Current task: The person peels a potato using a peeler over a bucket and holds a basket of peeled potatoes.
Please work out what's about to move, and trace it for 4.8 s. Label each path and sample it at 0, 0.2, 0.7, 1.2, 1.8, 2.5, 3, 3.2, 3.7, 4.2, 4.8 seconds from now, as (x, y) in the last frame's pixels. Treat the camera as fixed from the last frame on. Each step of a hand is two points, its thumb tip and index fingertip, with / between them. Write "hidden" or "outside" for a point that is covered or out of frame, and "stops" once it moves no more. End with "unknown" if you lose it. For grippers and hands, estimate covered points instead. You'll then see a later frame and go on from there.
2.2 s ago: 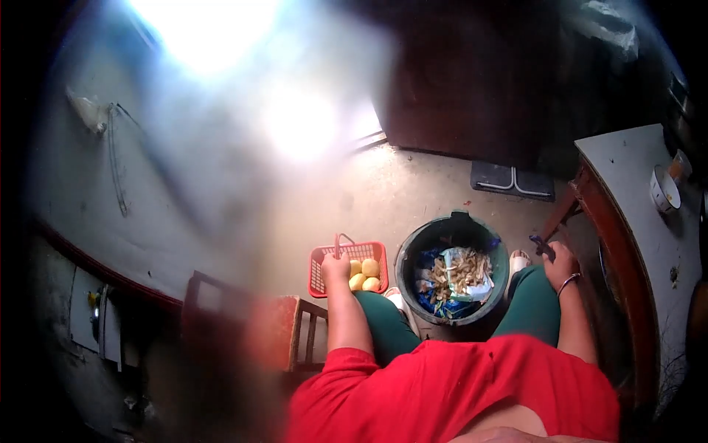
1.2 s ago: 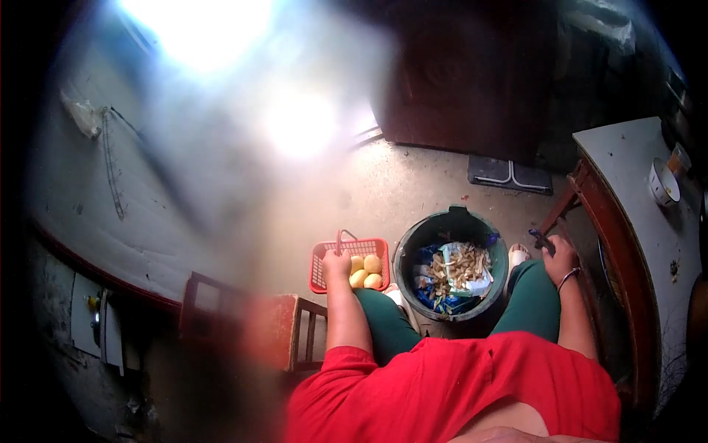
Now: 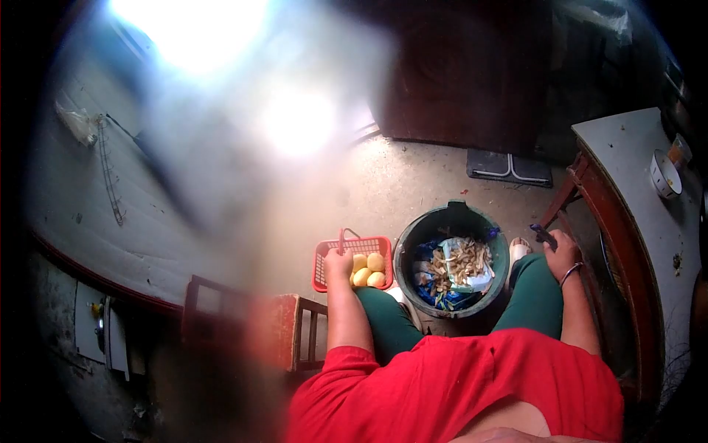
dark vegetable peeler: (544, 236) (543, 236) (527, 238) (513, 244) (505, 224) (497, 237) (494, 235) (494, 235) (495, 235) (496, 236) (481, 232)
right hand: (548, 245)/(551, 236) (547, 245)/(551, 236) (537, 245)/(539, 235) (523, 253)/(524, 244) (509, 239)/(515, 235) (503, 250)/(509, 244) (505, 247)/(507, 242) (503, 247)/(506, 240) (502, 249)/(505, 241) (503, 249)/(505, 241) (491, 241)/(495, 236)

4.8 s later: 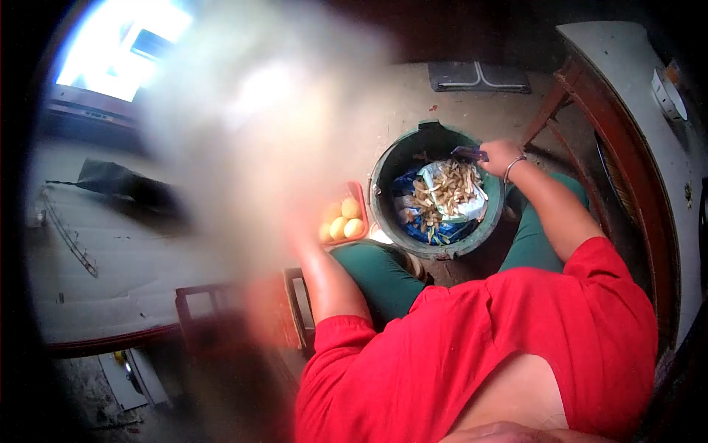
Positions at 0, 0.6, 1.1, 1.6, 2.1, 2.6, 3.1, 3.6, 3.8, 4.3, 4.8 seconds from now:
dark vegetable peeler: (469, 154) (441, 211) (417, 257) (413, 253) (408, 246) (434, 209) (490, 158) (489, 156) stops
left hand: (308, 198)/(303, 203) (309, 202)/(308, 207) (308, 204)/(304, 208) (306, 208)/(301, 210) (306, 210)/(299, 214) (308, 209)/(302, 212) (314, 210)/(311, 213) (316, 207)/(313, 211) stops
right hand: (482, 163)/(486, 156) (442, 223)/(439, 213) (433, 258)/(431, 251) (431, 257)/(424, 250) (425, 253)/(423, 249) (431, 234)/(431, 227) (481, 183)/(476, 173) (487, 180)/(483, 163) (483, 177)/(479, 160) stops

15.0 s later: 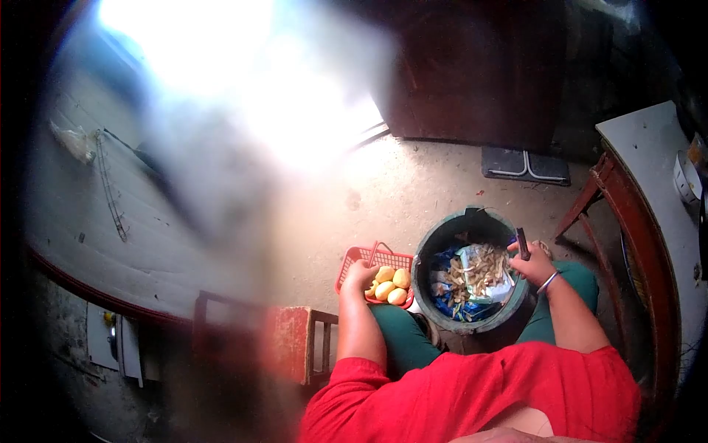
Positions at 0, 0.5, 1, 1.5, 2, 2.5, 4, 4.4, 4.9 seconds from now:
red plastic basket of peeled potatoes: (376, 278) (376, 277) (375, 278) (378, 276) (372, 268) (375, 269) (376, 273) (377, 274) (381, 264)
dark vegetable peeler: (522, 244) (522, 243) (522, 244) (520, 247) (510, 257) (514, 257) (514, 254) (514, 261) (536, 252)
green bucket with wire handle: (470, 270) (469, 270) (470, 270) (475, 267) (483, 249) (486, 239) (480, 251) (485, 245) (488, 235)
left hand: (379, 267)/(375, 271) (379, 267)/(374, 271) (378, 268)/(373, 271) (374, 266)/(369, 270) (362, 260)/(355, 262) (365, 259)/(357, 261) (366, 264)/(358, 265) (367, 264)/(359, 265) (370, 257)/(362, 258)
right hand: (510, 262)/(511, 251) (510, 262)/(512, 251) (510, 263)/(512, 251) (508, 263)/(510, 255) (506, 267)/(508, 260) (513, 266)/(510, 252) (508, 266)/(506, 256) (511, 272)/(507, 255) (529, 263)/(524, 242)

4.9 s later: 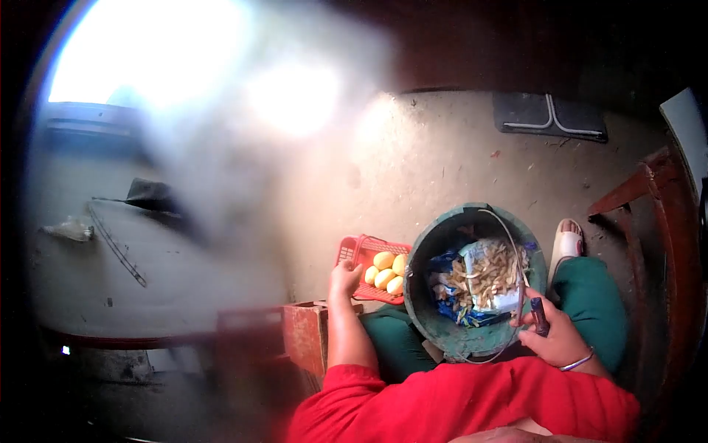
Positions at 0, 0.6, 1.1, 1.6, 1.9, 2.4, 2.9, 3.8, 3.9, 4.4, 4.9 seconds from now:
red plastic basket of peeled potatoes: (373, 270) (375, 265) (372, 277) (363, 284) (357, 294) (353, 303) (353, 305) (357, 300) stops
dark vegetable peeler: (539, 316) (545, 312) (528, 318) (527, 307) (523, 299) stops
green bucket with wire handle: (476, 282) (476, 276) (473, 294) (464, 311) (459, 315) (459, 321) stops
left hand: (358, 267)/(351, 265) (367, 261)/(359, 258) (362, 273)/(356, 271) (353, 278)/(346, 277) (345, 283)/(341, 282) (337, 292)/(334, 292) (338, 292)/(332, 290) (343, 288)/(337, 285) stops
right hand: (522, 335)/(527, 293) (529, 332)/(531, 296) (513, 336)/(516, 306) (510, 330)/(516, 301) (507, 321)/(513, 296) (500, 315)/(509, 296) (499, 315)/(507, 296) (501, 315)/(510, 298) stops

